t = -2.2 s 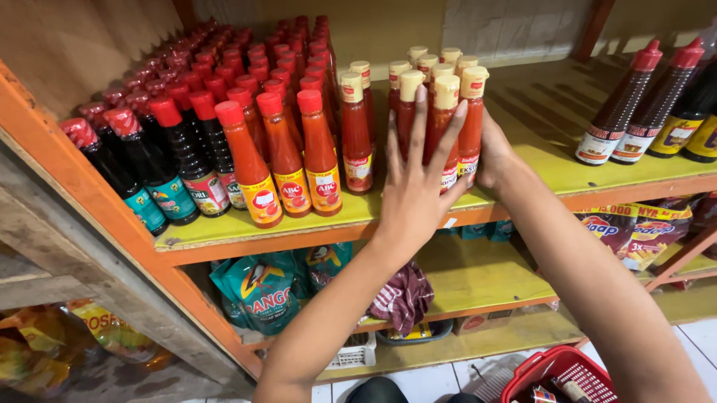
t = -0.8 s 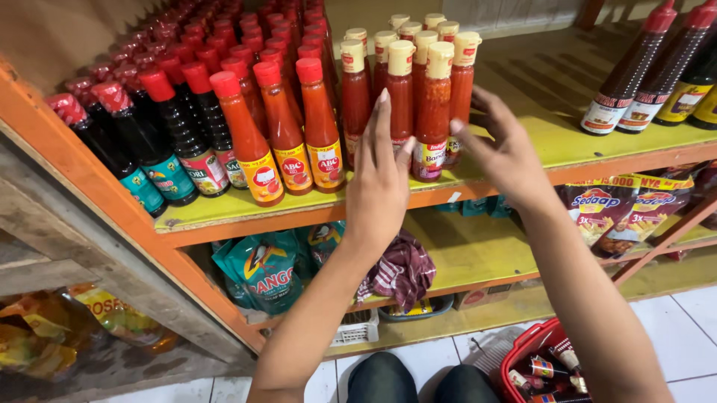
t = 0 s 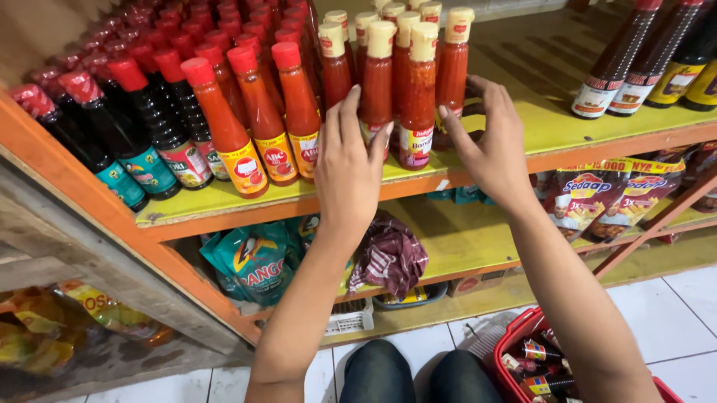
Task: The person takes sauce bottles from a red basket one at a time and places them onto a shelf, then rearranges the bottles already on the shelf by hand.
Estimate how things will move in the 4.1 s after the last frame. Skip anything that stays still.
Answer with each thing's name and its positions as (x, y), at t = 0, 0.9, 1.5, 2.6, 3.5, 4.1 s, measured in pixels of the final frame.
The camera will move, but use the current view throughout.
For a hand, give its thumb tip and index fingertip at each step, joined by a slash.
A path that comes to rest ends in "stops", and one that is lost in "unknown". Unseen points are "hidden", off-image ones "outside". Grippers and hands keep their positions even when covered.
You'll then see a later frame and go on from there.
left hand: (386, 127)/(353, 87) (387, 150)/(358, 99) (393, 148)/(359, 104) (321, 172)/(314, 144) (325, 172)/(302, 123) (499, 276)/(512, 248)
right hand: (446, 111)/(470, 77) (410, 153)/(422, 122) (412, 150)/(424, 112) (369, 156)/(367, 116) (321, 110)/(356, 109) (568, 281)/(565, 272)

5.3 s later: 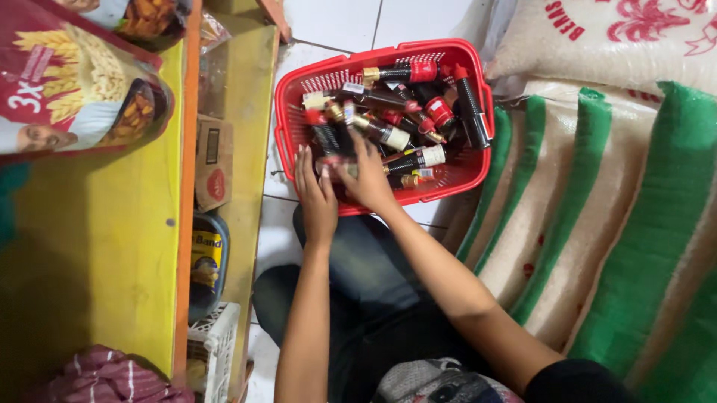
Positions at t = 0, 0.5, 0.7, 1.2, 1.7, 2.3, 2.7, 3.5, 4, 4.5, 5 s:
chili sauce bottle with cream cap and yellowish label: hidden hidden hidden hidden (398, 164) (310, 186) (314, 198) (308, 229) (272, 278) outside outside
Pedas chili sauce bottle with red and white label: hidden hidden hidden hidden hidden (385, 167) (373, 182) (327, 214) (294, 255) outside outside
Bangkok chili sauce bottle with cream cap: hidden hidden hidden hidden hidden hidden hidden (422, 178) (383, 177) outside outside
dark sauce bottle with red cap: (470, 106) (432, 97) (327, 144) (327, 144) (327, 144) (327, 144) (327, 144) (327, 144) (327, 144) hidden hidden
dark sauce bottle with gold cap: (414, 160) (414, 160) (403, 167) (379, 146) (339, 127) (339, 127) (339, 127) (339, 127) (339, 127) hidden hidden
left hand: (326, 173)/(309, 150) (341, 176)/(326, 149) (330, 174)/(310, 148) (327, 185)/(301, 161) (333, 196)/(319, 177) (303, 186)/(324, 184) (328, 199)/(318, 181) (333, 220)/(318, 203) (278, 260)/(270, 242) outside/(215, 402) outside
right hand: (343, 162)/(362, 125) (420, 129)/(440, 114) (410, 162)/(413, 138) (409, 157)/(406, 126) (419, 175)/(434, 165) (405, 174)/(403, 147) (395, 188)/(405, 179) (405, 185)/(398, 173) (416, 159)/(417, 154) outside/(208, 392) outside

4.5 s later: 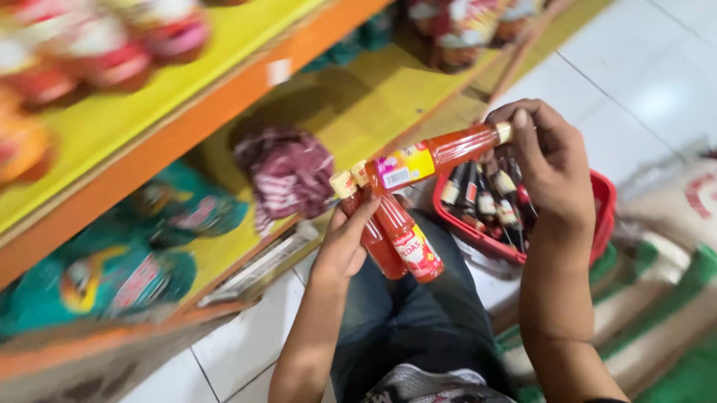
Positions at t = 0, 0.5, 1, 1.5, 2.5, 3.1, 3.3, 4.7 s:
chili sauce bottle with cream cap and yellowish label: (370, 229) (285, 289) (286, 308) (228, 252) (219, 238) (215, 253) (214, 251) (136, 264)
Pedas chili sauce bottle with red and white label: (401, 227) (302, 280) (308, 323) (238, 270) (214, 255) (204, 281) (202, 288) outside
Bangkok chili sauce bottle with cream cap: (437, 156) (237, 266) (205, 280) outside outside outside outside outside
left hand: (373, 195)/(385, 184) (265, 253)/(277, 227) (300, 271)/(289, 235) (280, 209)/(243, 184) (254, 185)/(219, 159) (253, 200)/(219, 175) (254, 201)/(222, 177) (149, 217)/(155, 180)
right hand: (522, 113)/(500, 120) (328, 115)/(309, 134) (264, 69)/(239, 32) (225, 157)/(200, 71) (133, 56)/outside (116, 24)/outside (134, 29)/outside (270, 184)/(240, 200)

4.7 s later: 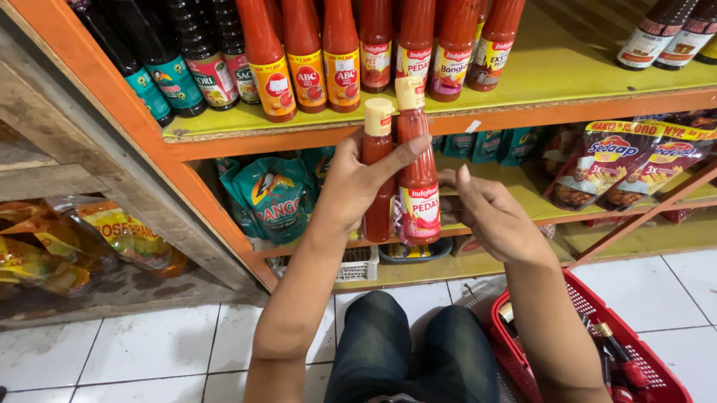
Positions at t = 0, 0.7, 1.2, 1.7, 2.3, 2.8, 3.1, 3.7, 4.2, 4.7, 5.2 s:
chili sauce bottle with cream cap and yellowish label: (378, 170) (354, 177) (339, 169) (388, 147) (388, 140) (391, 138) (367, 124) (403, 53) (400, 29) (389, 28) (391, 30)
Pedas chili sauce bottle with red and white label: (417, 166) (378, 166) (418, 25) outside (420, 5) (425, 15) outside stops
left hand: (418, 147)/(413, 137) (396, 155)/(390, 140) (375, 136)/(370, 108) (421, 108)/(413, 87) (420, 102)/(417, 100) (426, 99)/(425, 94) (379, 65)/(392, 52) (429, 84)/(405, 54) (396, 41)/(399, 8) (397, 52)/(390, 19) (411, 64)/(374, 18)
right hand: (458, 176)/(422, 180) (398, 217)/(401, 174) (424, 86)/(451, 46) (421, 85)/(448, 43) (424, 83)/(448, 45) (431, 93)/(445, 65) (418, 121)/(426, 99) (403, 138)/(412, 108) (404, 109)/(412, 68) (403, 103)/(413, 66) (393, 117)/(409, 71)

